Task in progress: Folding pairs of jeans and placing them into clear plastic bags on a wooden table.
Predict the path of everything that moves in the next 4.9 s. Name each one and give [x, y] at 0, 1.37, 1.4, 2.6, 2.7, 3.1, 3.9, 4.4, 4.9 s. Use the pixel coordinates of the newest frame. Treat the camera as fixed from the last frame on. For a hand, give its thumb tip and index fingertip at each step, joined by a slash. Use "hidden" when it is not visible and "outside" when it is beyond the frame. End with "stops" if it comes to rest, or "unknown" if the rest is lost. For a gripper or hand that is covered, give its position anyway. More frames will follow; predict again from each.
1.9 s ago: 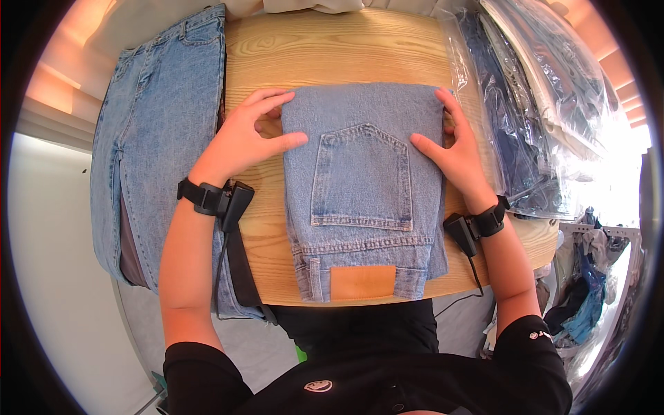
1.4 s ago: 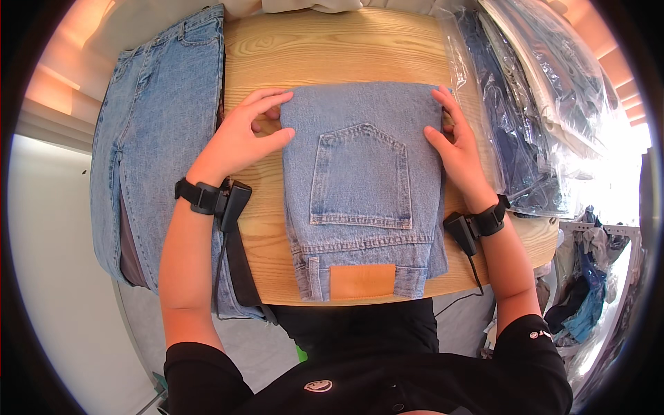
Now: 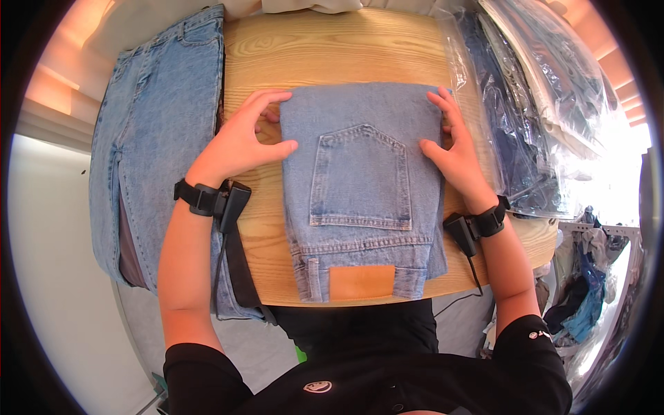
light blue jeans with tan patch: [362, 187] [362, 186] [362, 186] [362, 186] [362, 185] [356, 189] [345, 195] [506, 230] [506, 230]
left hand: [295, 147]/[295, 96] [295, 150]/[294, 95] [296, 150]/[294, 95] [277, 142]/[294, 96] [281, 146]/[294, 94] [287, 154]/[293, 93] [293, 192]/[295, 94] [265, 136]/[274, 95] [211, 87]/[232, 81]
right hand: [426, 143]/[432, 96] [430, 142]/[432, 97] [430, 142]/[432, 98] [440, 140]/[433, 99] stops

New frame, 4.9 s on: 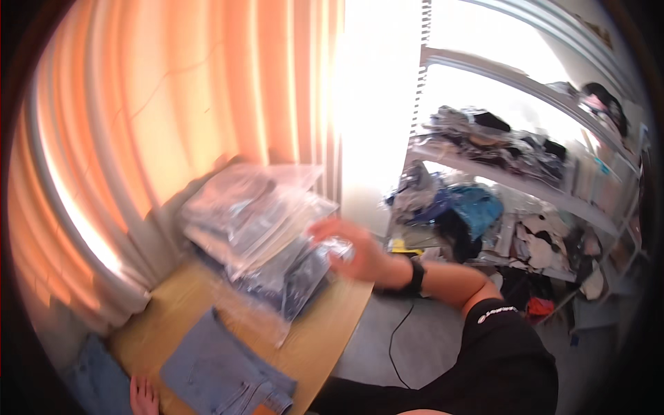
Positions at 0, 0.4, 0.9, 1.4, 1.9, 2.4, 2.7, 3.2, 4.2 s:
clear plastic zip bag: hidden hidden hidden [478, 53] [490, 43] [508, 127] [395, 224] [296, 288] [180, 393]
left hand: [134, 383]/[141, 375] [128, 378]/[133, 368] [124, 382]/[129, 373] [120, 383]/[126, 374] [121, 384]/[126, 373] [127, 388]/[130, 378] [136, 386]/[136, 373] [164, 384]/[171, 376] [114, 395]/[101, 376]
right hand: [336, 252]/[320, 242] [489, 77]/[490, 59] [498, 62]/[498, 58] [502, 54]/[503, 55] [514, 44]/[519, 41] [562, 174]/[564, 165] [440, 257]/[432, 256] [311, 360]/[297, 361] [273, 381]/[254, 358]

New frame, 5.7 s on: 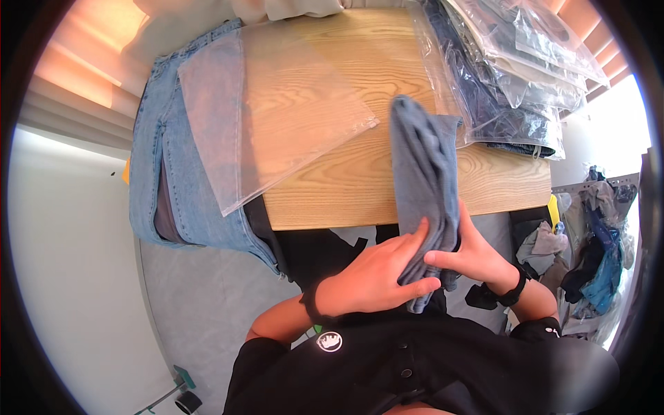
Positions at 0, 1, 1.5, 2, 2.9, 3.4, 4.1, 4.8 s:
light blue jeans with tan patch: [425, 192] [357, 224] [336, 225] [337, 223] [339, 225] [339, 226] [337, 184] [334, 112]
clear plastic zip bag: [265, 114] [273, 99] [275, 94] [280, 96] [283, 96] [277, 99] [300, 113] [324, 106]
left hand: [436, 279]/[418, 214] [269, 183]/[276, 165] [261, 168]/[262, 153] [264, 169]/[264, 163] [262, 171]/[273, 146] [247, 163]/[248, 160] [261, 169]/[269, 160] [338, 199]/[360, 180]
right hand: [429, 257]/[446, 189] [424, 279]/[397, 215] [419, 284]/[384, 220] [423, 282]/[388, 219] [422, 280]/[383, 217] [413, 278]/[377, 219] [400, 248]/[383, 179] [372, 178]/[362, 124]

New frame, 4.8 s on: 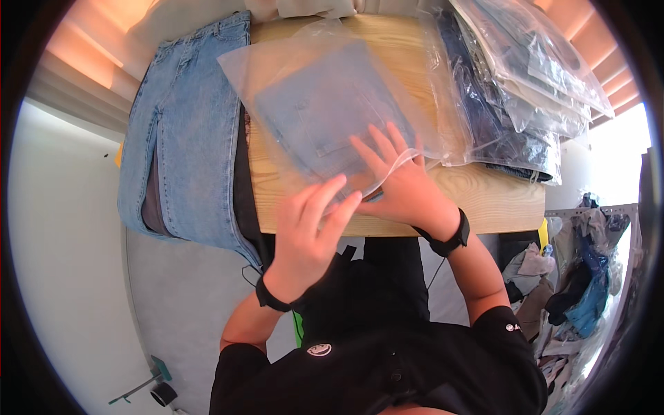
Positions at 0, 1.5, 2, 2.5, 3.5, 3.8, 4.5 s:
light blue jeans with tan patch: [334, 119] [296, 93] [314, 108] stops
clear plastic zip bag: [327, 114] [316, 127] [333, 130] [326, 140] [328, 155] [335, 152] [339, 147]
left hand: [331, 209]/[355, 193] [382, 248]/[369, 211] [342, 227]/[333, 198] [299, 248]/[277, 219] [376, 263]/[376, 261] [405, 233]/[407, 223] [402, 234]/[410, 228]
right hand: [366, 191]/[362, 134] [340, 142]/[319, 108] [400, 186]/[401, 156] [424, 203]/[424, 186] [422, 217]/[427, 237] [422, 222]/[421, 236] [420, 225]/[419, 236]

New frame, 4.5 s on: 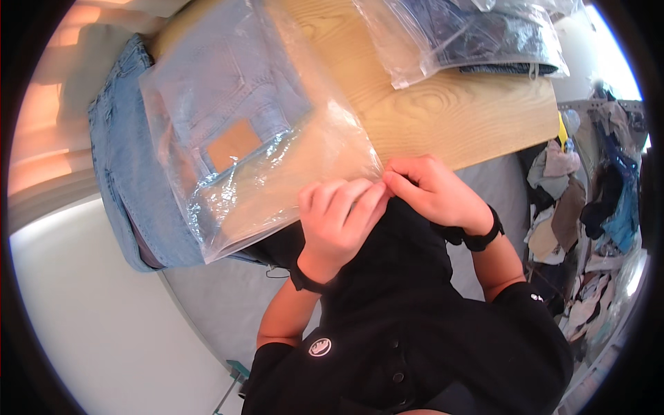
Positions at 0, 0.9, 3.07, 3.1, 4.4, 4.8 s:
light blue jeans with tan patch: [230, 88] [265, 86] hidden hidden hidden hidden
clear plastic zip bag: [257, 124] [307, 111] hidden hidden hidden hidden
left hand: [375, 191]/[379, 186] [272, 268]/[273, 267] [324, 177]/[317, 168] [324, 177]/[318, 169] [166, 103]/[161, 110] [133, 130]/[141, 124]
right hand: [392, 176]/[398, 187] [482, 97]/[486, 118] unknown

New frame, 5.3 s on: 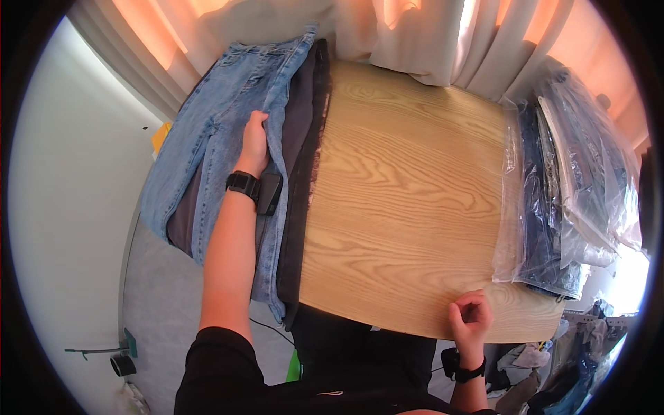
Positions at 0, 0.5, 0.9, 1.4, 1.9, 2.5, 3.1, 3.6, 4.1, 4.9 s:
faded blue jeans: [220, 135] [221, 138] [222, 139] [222, 138] [222, 138] [222, 138] [221, 138] [246, 156] [302, 262] [308, 264]
left hand: [267, 111]/[278, 115] [270, 111]/[281, 113] [283, 111]/[288, 118] [287, 111]/[286, 123] [286, 110]/[288, 121] [287, 111]/[287, 121] [288, 109]/[287, 121] [336, 154]/[328, 158] [367, 364]/[370, 351] [168, 243]/[179, 236]

